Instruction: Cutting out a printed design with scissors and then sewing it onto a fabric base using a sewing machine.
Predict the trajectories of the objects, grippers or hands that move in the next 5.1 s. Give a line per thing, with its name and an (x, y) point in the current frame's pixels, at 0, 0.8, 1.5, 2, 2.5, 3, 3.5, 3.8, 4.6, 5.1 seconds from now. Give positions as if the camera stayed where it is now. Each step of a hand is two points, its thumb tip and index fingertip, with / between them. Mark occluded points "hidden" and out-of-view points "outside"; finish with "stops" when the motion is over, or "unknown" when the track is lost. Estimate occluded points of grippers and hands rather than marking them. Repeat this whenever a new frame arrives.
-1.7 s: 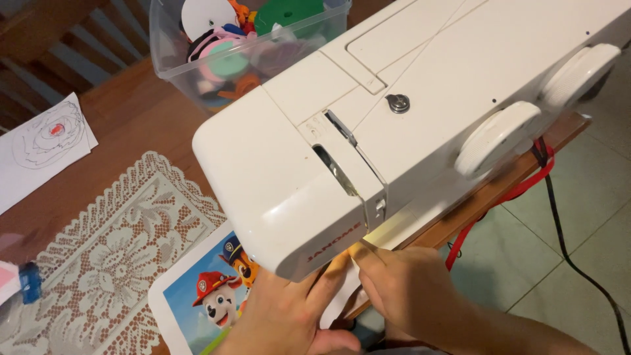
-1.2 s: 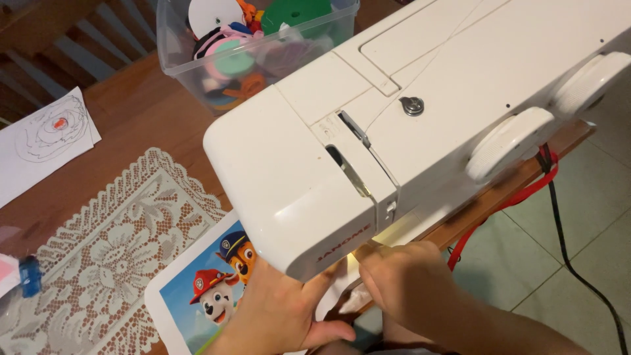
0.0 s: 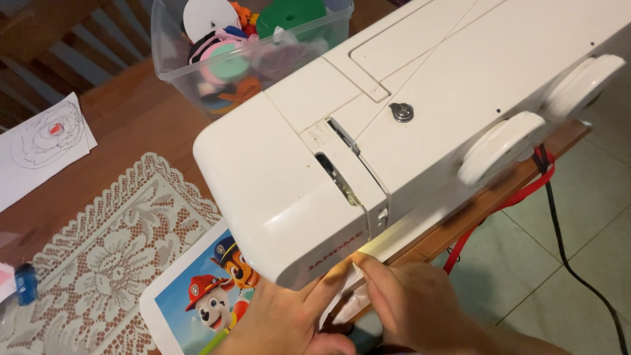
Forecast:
left hand: (350, 351)/(351, 254) (347, 347)/(343, 264) (343, 338)/(331, 268) (343, 334)/(334, 265) (343, 335)/(333, 268) (353, 333)/(334, 268) (361, 343)/(338, 256) (355, 347)/(336, 248) outside/(334, 272) (387, 344)/(343, 247)
right hand: (376, 282)/(362, 255) (373, 286)/(369, 279) (378, 269)/(386, 280) (365, 279)/(363, 265) (375, 292)/(357, 258) (370, 282)/(374, 277) (379, 271)/(385, 290) (358, 275)/(378, 294) (364, 289)/(371, 298) (370, 275)/(377, 284)

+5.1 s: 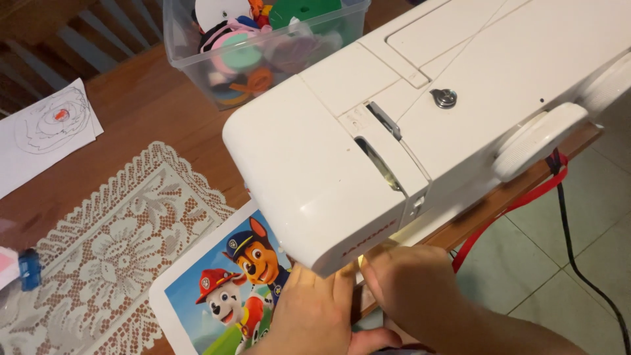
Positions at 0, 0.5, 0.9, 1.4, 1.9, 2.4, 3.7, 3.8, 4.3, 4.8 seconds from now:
Paw Patrol printed fabric: (256, 290) (258, 295) (258, 296) (267, 309) (261, 308) (263, 309) (301, 302) stops
left hand: (398, 338)/(356, 241) (389, 341)/(353, 270) (379, 352)/(345, 264) (417, 347)/(353, 249) (372, 346)/(350, 262) (381, 349)/(359, 255) (395, 328)/(362, 251) (396, 324)/(362, 253) (394, 323)/(362, 253) (389, 315)/(369, 251)
right hand: (381, 270)/(388, 280) (362, 274)/(374, 285) outside/(361, 288) (381, 283)/(384, 289) (385, 288)/(388, 286) (370, 290)/(366, 250) (391, 275)/(382, 246) (389, 272)/(377, 245) (398, 269)/(379, 246) (388, 272)/(374, 250)

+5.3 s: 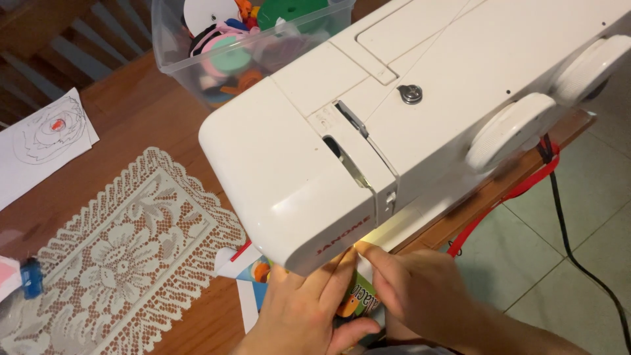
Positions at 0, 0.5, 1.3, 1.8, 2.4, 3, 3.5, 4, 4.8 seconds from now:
Paw Patrol printed fabric: (296, 300) (295, 297) (293, 291) (290, 289) (293, 288) (290, 289) (287, 285) stops
left hand: (379, 325)/(355, 248) (381, 325)/(351, 242) (369, 319)/(343, 252) (370, 323)/(349, 251) (375, 325)/(356, 248) (376, 321)/(349, 243) (373, 319)/(345, 247) (366, 312)/(338, 256) (372, 322)/(352, 247)
right hand: (387, 268)/(366, 250) (383, 270)/(361, 244) (376, 259)/(375, 264) (377, 266)/(366, 249) (383, 274)/(368, 250) (390, 276)/(364, 247) (383, 266)/(371, 257) (378, 259)/(386, 267) (385, 277)/(367, 247)

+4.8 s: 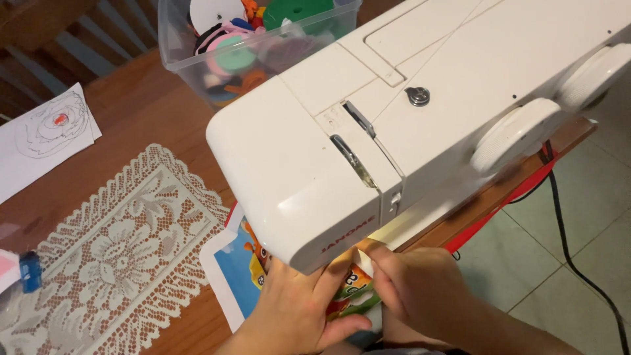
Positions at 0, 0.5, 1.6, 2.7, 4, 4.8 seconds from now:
Paw Patrol printed fabric: (284, 280) (285, 281) (280, 277) (279, 279) (274, 272) (273, 275)
red ribbon: (477, 225) (478, 223) (481, 215) (480, 217) (483, 211) (477, 218)
left hand: (374, 320)/(355, 246) (376, 326)/(354, 246) (369, 320)/(347, 252) (370, 334)/(357, 247) (365, 325)/(342, 258) (368, 332)/(355, 244)
right hand: (386, 276)/(369, 246) (387, 274)/(362, 246) (393, 260)/(378, 236) (393, 274)/(367, 244) (397, 271)/(394, 275) (380, 271)/(367, 246)

